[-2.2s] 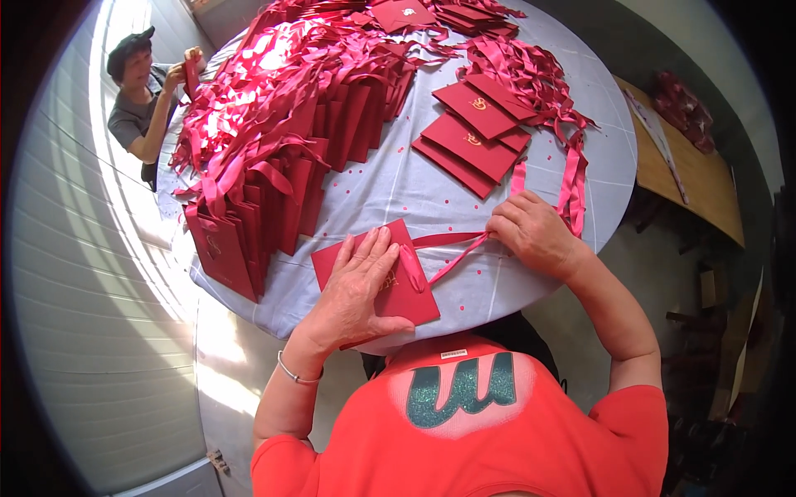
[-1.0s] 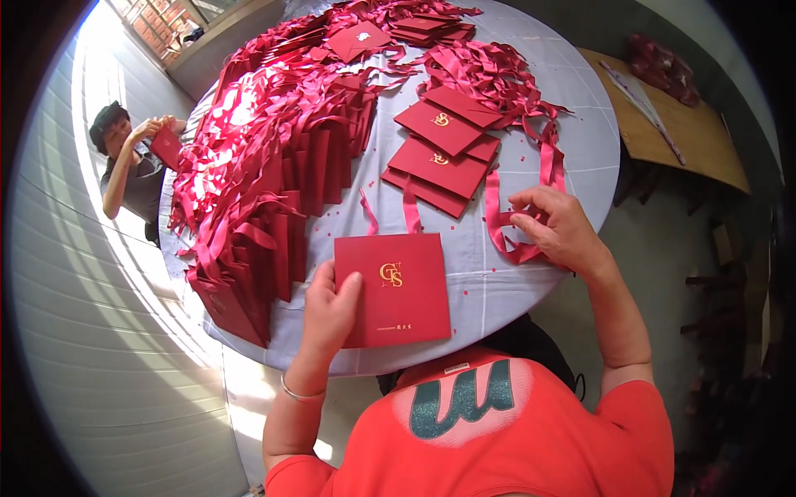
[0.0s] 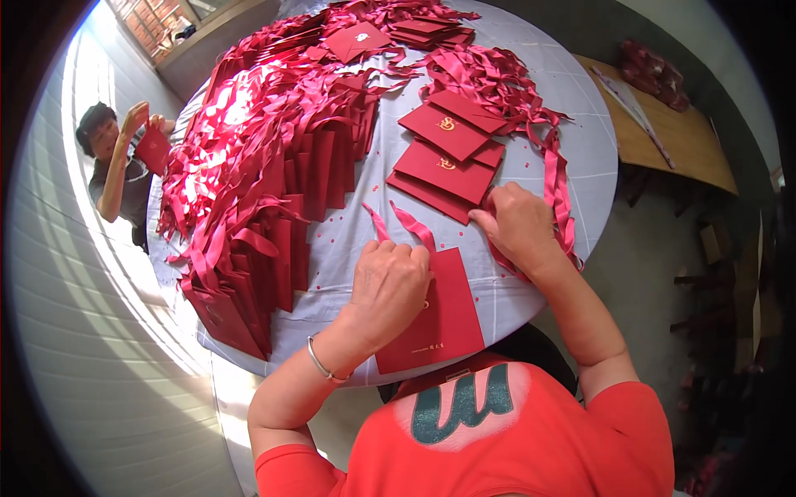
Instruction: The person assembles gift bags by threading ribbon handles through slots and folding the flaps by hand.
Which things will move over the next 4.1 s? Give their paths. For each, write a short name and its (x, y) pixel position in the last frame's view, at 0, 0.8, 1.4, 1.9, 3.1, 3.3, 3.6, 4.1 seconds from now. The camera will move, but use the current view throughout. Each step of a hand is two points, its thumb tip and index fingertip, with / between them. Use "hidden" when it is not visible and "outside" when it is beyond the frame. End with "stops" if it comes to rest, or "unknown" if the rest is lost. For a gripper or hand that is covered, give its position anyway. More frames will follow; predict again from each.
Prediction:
pink satin ribbon: (501, 255) (496, 263) (432, 270) (428, 241) (413, 256) (411, 259) (442, 255) (475, 264)
right hand: (478, 215)/(498, 206) (496, 221)/(496, 218) (448, 276)/(452, 264) (458, 265)/(456, 254) (445, 272)/(450, 268) (438, 273)/(442, 269) (433, 264)/(438, 259) (431, 272)/(460, 265)

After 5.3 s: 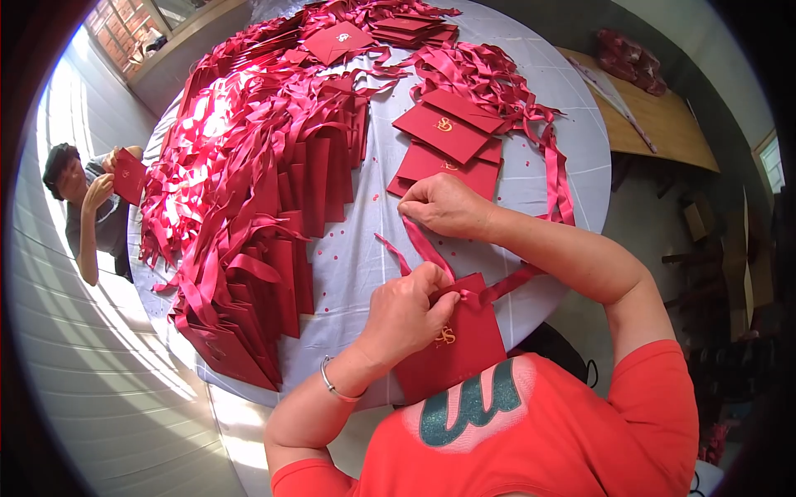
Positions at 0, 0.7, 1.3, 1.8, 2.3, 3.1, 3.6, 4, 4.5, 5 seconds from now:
red gift bag with gold logo: (453, 339) (451, 338) (449, 337) (451, 335) (444, 334) (446, 335) (438, 340) (427, 346) (450, 333) (451, 336)
pink satin ribbon: (479, 294) (483, 286) (517, 242) (458, 280) (444, 272) (434, 275) (432, 273) (432, 261) (446, 302) (454, 319)
left hand: (454, 294)/(440, 284) (445, 287)/(438, 282) (448, 284)/(436, 283) (433, 287)/(442, 277) (412, 293)/(421, 282) (405, 294)/(412, 295) (403, 295)/(410, 299) (402, 295)/(410, 300) (409, 302)/(415, 297) (412, 309)/(418, 307)
right hand: (407, 208)/(406, 210) (514, 287)/(512, 277) (560, 259)/(538, 222) (467, 284)/(451, 272) (460, 281)/(447, 266) (436, 301)/(430, 294) (427, 304)/(430, 301) (426, 307)/(429, 309) (435, 300)/(428, 284) (484, 311)/(458, 287)

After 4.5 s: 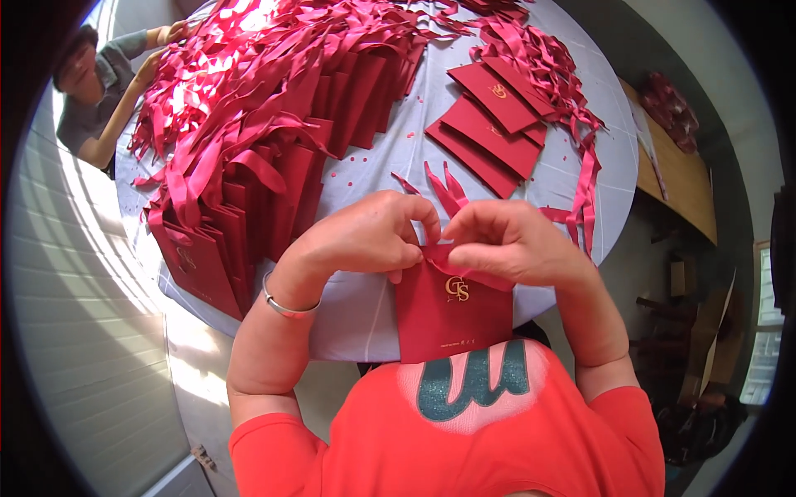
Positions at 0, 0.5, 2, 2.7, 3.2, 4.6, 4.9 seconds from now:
red gift bag with gold logo: (454, 302) (455, 305) (460, 308) (459, 301) (457, 304) (433, 192) (496, 44)
pink satin ribbon: (409, 190) (420, 208) (416, 190) (469, 218) (474, 213) (439, 118) hidden
pink satin ribbon: (460, 267) (467, 287) (466, 312) (453, 259) (459, 258) (435, 138) hidden
left hand: (419, 257)/(425, 254) (419, 266)/(426, 265) (410, 272)/(420, 270) (411, 264)/(410, 245) (436, 255)/(416, 226) (386, 146)/(379, 128) (409, 174)/(393, 144)
right hand: (452, 261)/(447, 243) (500, 288)/(482, 255) (419, 265)/(400, 238) (454, 163)/(466, 151) (483, 248)/(484, 244) (474, 140)/(470, 141) (553, 43)/(548, 49)

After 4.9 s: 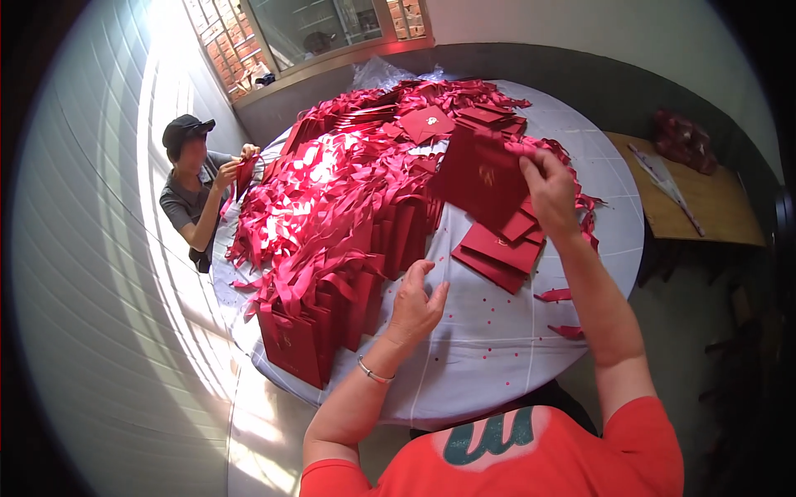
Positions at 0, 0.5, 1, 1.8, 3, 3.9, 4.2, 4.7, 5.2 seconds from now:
red gift bag with gold logo: (481, 176) (462, 149) (465, 151) (456, 159) (468, 171) stops
red gift bag with gold logo: (519, 221) (519, 221) (519, 221) (519, 221) (519, 221) (483, 272) (460, 279) (427, 240) (446, 262)
stack of folded red gift bags: (499, 253) (499, 253) (499, 253) (499, 253) (499, 253) (499, 253) (499, 253) (510, 230) (537, 209)
left hand: (442, 286)/(429, 266) (458, 314)/(452, 288) (456, 315)/(451, 290) (453, 314)/(447, 291) (454, 316)/(451, 286) (457, 293)/(462, 276) (426, 283)/(437, 276) (379, 262)/(385, 251) (397, 268)/(407, 260)
right hand: (519, 159)/(518, 164) (485, 121)/(484, 115) (478, 123)/(474, 117) (469, 165)/(476, 124) (494, 159)/(485, 135) (497, 245)/(482, 211) (467, 241)/(466, 222) (490, 285)/(491, 228) (557, 222)/(542, 198)

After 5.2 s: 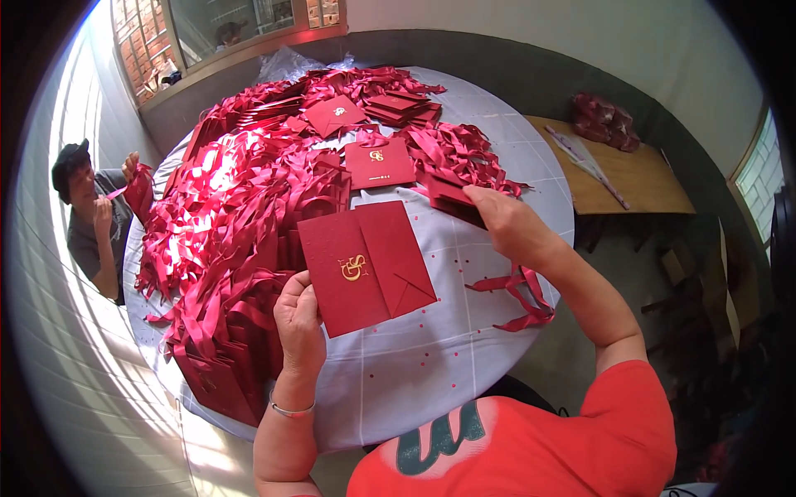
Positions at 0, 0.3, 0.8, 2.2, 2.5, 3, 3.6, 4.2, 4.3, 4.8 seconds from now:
red gift bag with gold logo: (366, 267) (407, 328) (409, 386) stops
stack of folded red gift bags: (463, 200) (477, 227) stops
pink satin ribbon: (532, 318) (532, 318) (532, 318) (512, 326) (519, 288) (499, 303) (496, 307) (487, 306) (492, 300) (441, 338)
left hand: (312, 283)/(323, 272) (363, 313)/(375, 310) (377, 353)/(391, 351) (403, 356)/(398, 350) (409, 349)/(400, 349) (409, 348)/(414, 351) (410, 347)/(416, 350) (407, 346)/(412, 347) (409, 346)/(413, 346) (428, 348)/(418, 342)
right hand: (486, 213)/(468, 189) (467, 277)/(459, 244) (430, 358)/(417, 336) (518, 319)/(512, 313) (498, 317)/(501, 311) (446, 353)/(444, 343) (433, 356)/(434, 350) (424, 350)/(428, 347) (421, 349)/(427, 343) (431, 333)/(429, 321)

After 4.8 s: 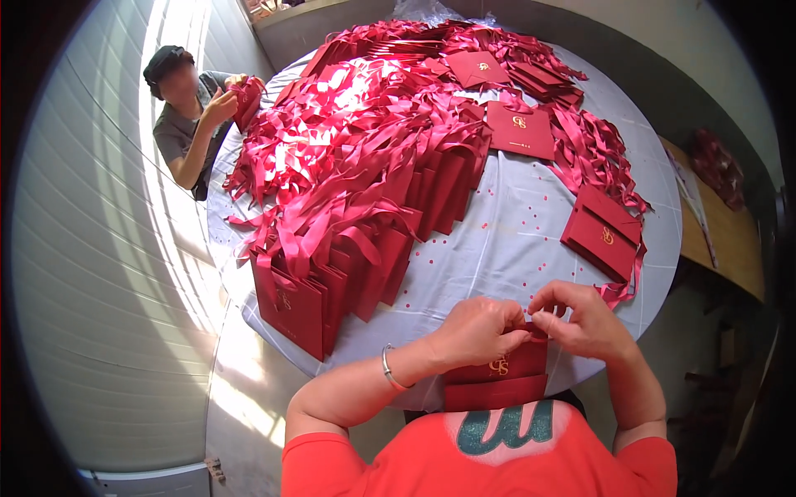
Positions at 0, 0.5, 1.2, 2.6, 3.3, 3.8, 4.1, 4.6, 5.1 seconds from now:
pink satin ribbon: (537, 329) (572, 342) (565, 342) (566, 319) (568, 265) (575, 263) (582, 287) (544, 323) (516, 307)
left hand: (523, 335)/(515, 326) (531, 345)/(521, 333) (531, 344)/(523, 333) (514, 329)/(521, 315) (520, 329)/(524, 318) (519, 330)/(517, 324) (519, 327)/(513, 323) (501, 322)/(510, 313) (489, 323)/(498, 312)
right hand: (535, 322)/(537, 309) (528, 324)/(521, 320) (524, 315)/(519, 301) (589, 343)/(579, 327) (582, 233)/(573, 218) (599, 209)/(598, 189) (625, 227)/(614, 214) (567, 318)/(566, 309) (535, 325)/(532, 318)

